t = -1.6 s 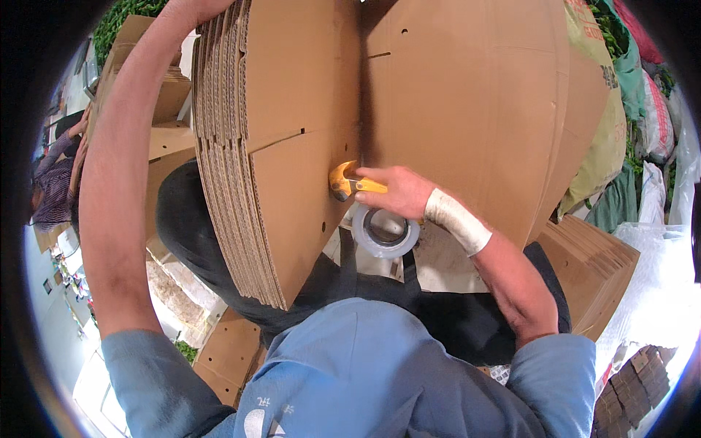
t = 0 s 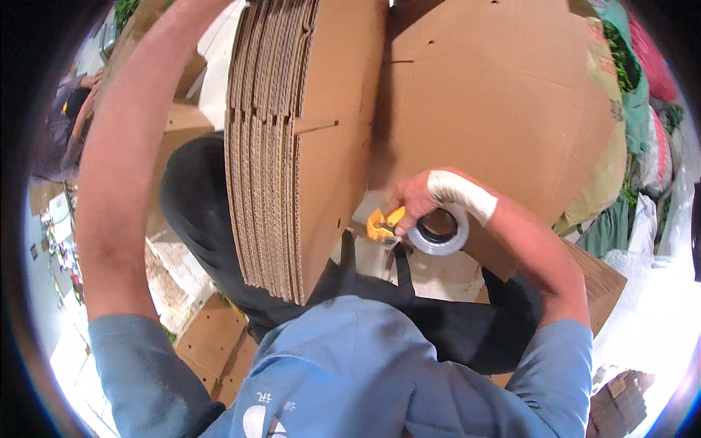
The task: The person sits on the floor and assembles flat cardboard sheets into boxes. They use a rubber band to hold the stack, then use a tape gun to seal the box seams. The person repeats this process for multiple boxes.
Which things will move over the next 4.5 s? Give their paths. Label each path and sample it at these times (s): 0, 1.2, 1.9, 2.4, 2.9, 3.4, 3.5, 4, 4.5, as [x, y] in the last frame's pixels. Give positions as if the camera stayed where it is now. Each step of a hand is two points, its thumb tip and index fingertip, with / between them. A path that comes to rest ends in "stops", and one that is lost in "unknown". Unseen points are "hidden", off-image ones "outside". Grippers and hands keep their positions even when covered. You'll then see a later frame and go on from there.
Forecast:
yellow tape dispenser with clear tape roll: [421, 226] [431, 108] [391, 70] [378, 213] [379, 221] [389, 226] [392, 228] [440, 284] [521, 280]
stack of flattened cardboard boxes: hidden [299, 103] [287, 130] [288, 128] [288, 126] [288, 124] [294, 118] [297, 104] [310, 100]
flattened cardboard box sheet: hidden [336, 112] [334, 124] [333, 125] [332, 125] [332, 125] [339, 123] [358, 111] [470, 108]
right hand: [399, 239]/[388, 223] [438, 73]/[429, 70] [379, 40]/[383, 44] [362, 191]/[364, 177] [360, 206]/[358, 191] [365, 225]/[367, 216] [371, 235]/[371, 223] [444, 291]/[409, 201] [518, 253]/[523, 197]

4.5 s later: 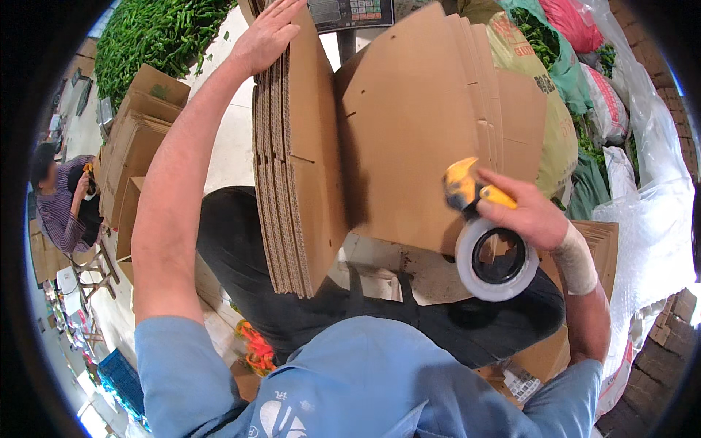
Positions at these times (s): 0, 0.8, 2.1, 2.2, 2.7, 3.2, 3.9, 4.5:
yellow tape dispenser with clear tape roll: [489, 233] [339, 111] [419, 219] [408, 233] [488, 218] [349, 110] [356, 241] [373, 252]
stack of flattened cardboard boxes: [290, 159] [277, 178] [285, 170] [282, 168] [282, 164] [275, 174] [276, 180] [277, 182]
flattened cardboard box sheet: [318, 161] [308, 160] [314, 163] [321, 160] [408, 133] stops
left hand: [289, 28]/[298, 0] [267, 34]/[281, 6] [288, 32]/outside [301, 29]/outside [274, 28]/outside [258, 28]/[244, 3] [263, 26]/outside [268, 25]/[271, 1]
right hand: [468, 206]/[467, 174] [328, 90]/[331, 93] [409, 210]/[386, 187] [405, 220]/[373, 185] [491, 179]/[469, 177] [345, 87]/[346, 90] [339, 232]/[337, 219] [348, 255]/[350, 252]

